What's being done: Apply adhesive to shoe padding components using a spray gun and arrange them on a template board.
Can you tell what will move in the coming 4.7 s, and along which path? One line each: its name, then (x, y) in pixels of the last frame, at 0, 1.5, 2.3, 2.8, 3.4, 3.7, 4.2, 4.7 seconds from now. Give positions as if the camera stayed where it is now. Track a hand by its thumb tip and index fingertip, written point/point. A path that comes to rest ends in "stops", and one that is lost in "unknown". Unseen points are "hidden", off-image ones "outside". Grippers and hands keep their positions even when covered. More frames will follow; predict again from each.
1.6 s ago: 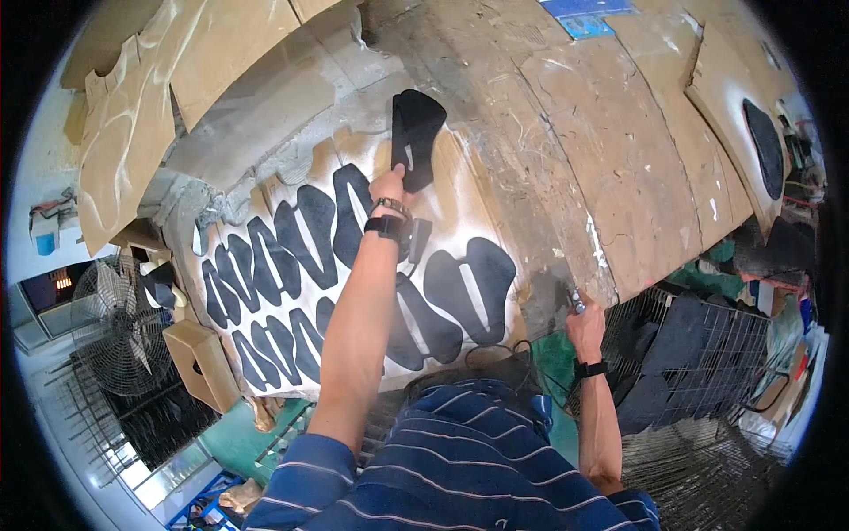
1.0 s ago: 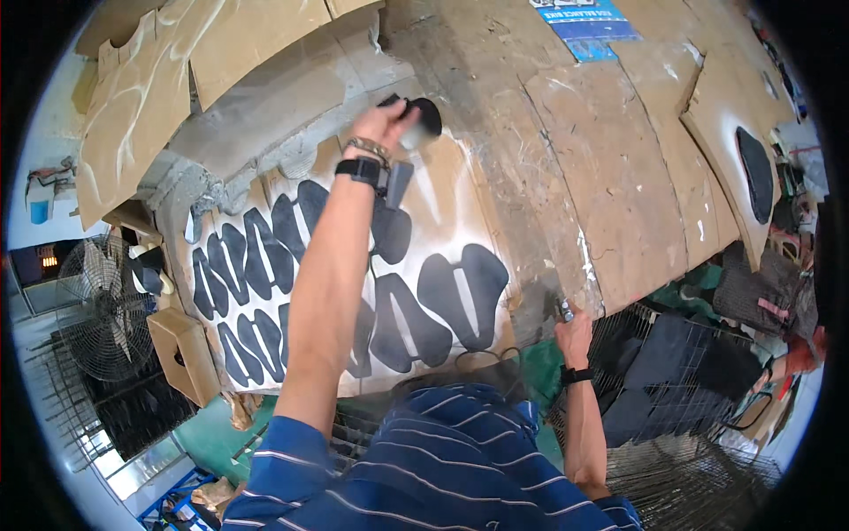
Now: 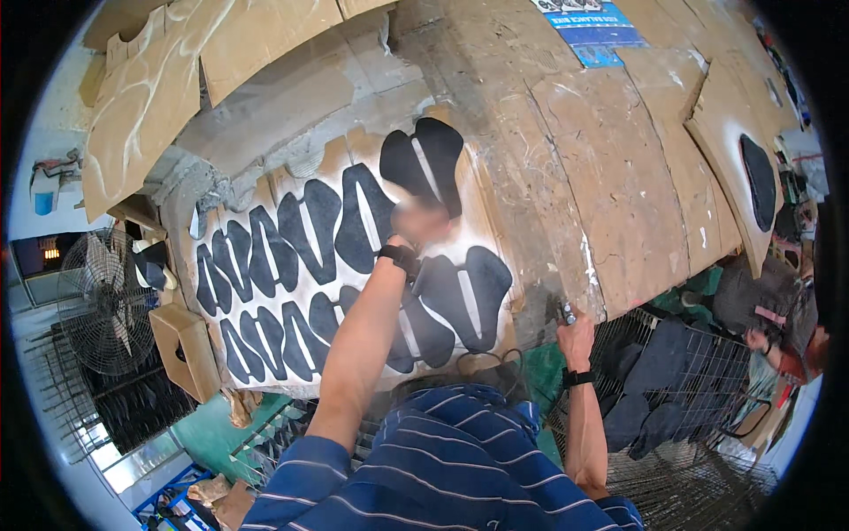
black slotted foam pad: (424, 165) (432, 187) (432, 187) (436, 192) (441, 184) (430, 181) stops
metal spray gun with green nozzle: (568, 315) (569, 315) (567, 315) (566, 317) (568, 319) (568, 314) (564, 310) (578, 335)
left hand: (439, 208)/(432, 210) (376, 194)/(371, 199) (386, 156)/(383, 153) (431, 143)/(431, 140) (432, 157)/(436, 146) (435, 247)/(442, 221) (454, 258)/(451, 234) (461, 265)/(453, 237)
right hand: (564, 322)/(571, 304) (564, 323)/(571, 305) (563, 323)/(569, 307) (563, 323)/(570, 307) (564, 325)/(569, 307) (566, 323)/(569, 304) (564, 320)/(569, 303) (573, 348)/(581, 322)

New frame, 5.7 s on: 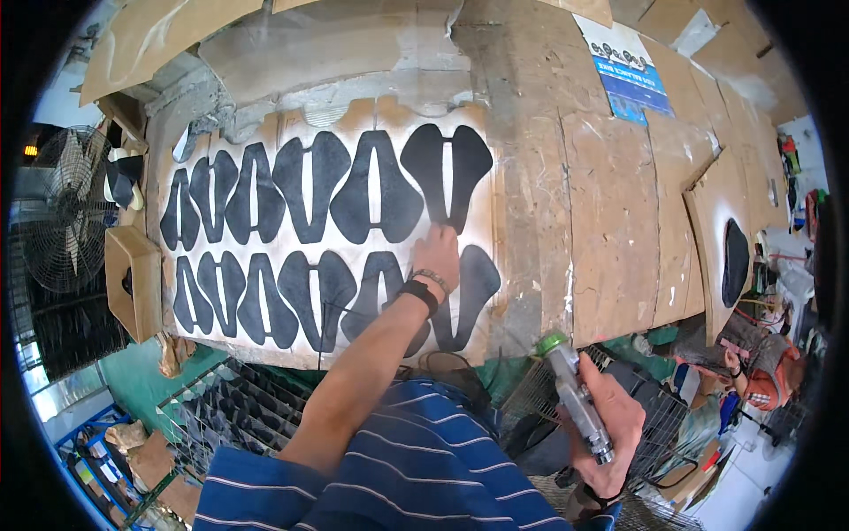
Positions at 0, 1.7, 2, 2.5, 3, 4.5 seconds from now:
metal spray gun with green nozzle: (574, 396) (588, 393) (582, 392) (581, 395) (589, 374) (584, 398)
left hand: (449, 268)/(450, 235) (450, 271)/(450, 233) (445, 268)/(449, 233) (439, 299)/(436, 299) (447, 273)/(450, 257) (447, 274)/(447, 259)
right hand: (564, 418)/(582, 358) (580, 410)/(598, 359) (584, 419)/(591, 359) (575, 418)/(586, 368) (581, 394)/(596, 346) (582, 427)/(591, 367)

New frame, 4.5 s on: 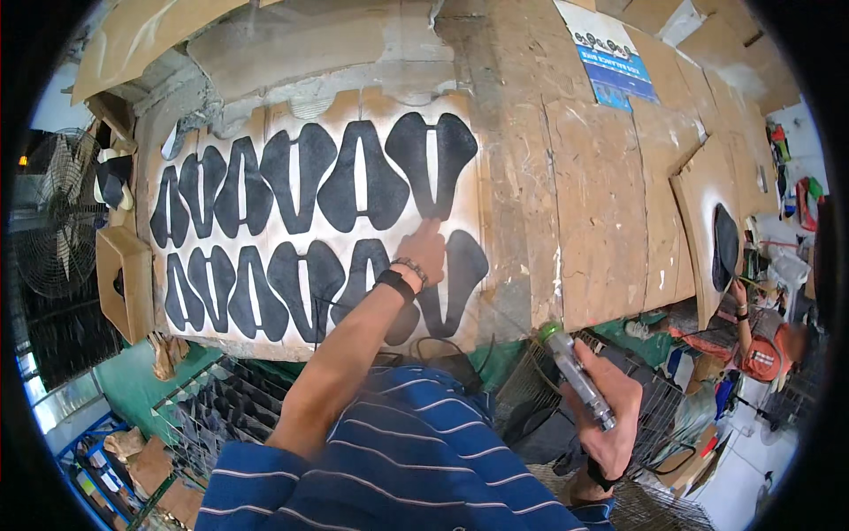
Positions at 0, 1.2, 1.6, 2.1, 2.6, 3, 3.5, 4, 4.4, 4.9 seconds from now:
metal spray gun with green nozzle: (577, 374) (572, 361) (570, 375) (573, 382) (578, 365) (584, 376) (575, 396) (588, 385) (585, 391) (584, 398)
left hand: (435, 260)/(435, 245) (312, 347)/(322, 345) (281, 338)/(315, 333) (278, 336)/(305, 335) (278, 337)/(306, 335) (277, 337)/(301, 333) (275, 339)/(300, 336) (279, 334)/(306, 336) stops
right hand: (576, 404)/(582, 342) (569, 380)/(583, 327) (561, 398)/(576, 348) (557, 394)/(583, 354) (561, 379)/(587, 339) (565, 390)/(594, 351) (558, 409)/(582, 370) (565, 396)/(595, 363) (562, 403)/(591, 366) (564, 414)/(588, 375)

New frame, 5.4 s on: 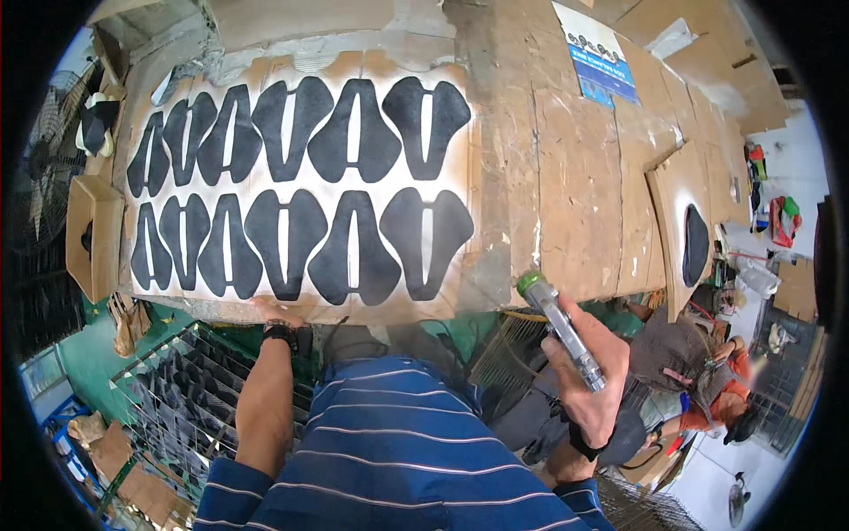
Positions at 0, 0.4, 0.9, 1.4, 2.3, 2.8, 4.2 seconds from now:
metal spray gun with green nozzle: (561, 328) (552, 301) (562, 310) (577, 350) (567, 314) (580, 334) (589, 345)
right hand: (547, 348)/(564, 300) (533, 322)/(555, 266) (544, 333)/(565, 279) (561, 371)/(578, 323) (548, 331)/(570, 281) (564, 351)/(586, 307) (572, 356)/(596, 319)

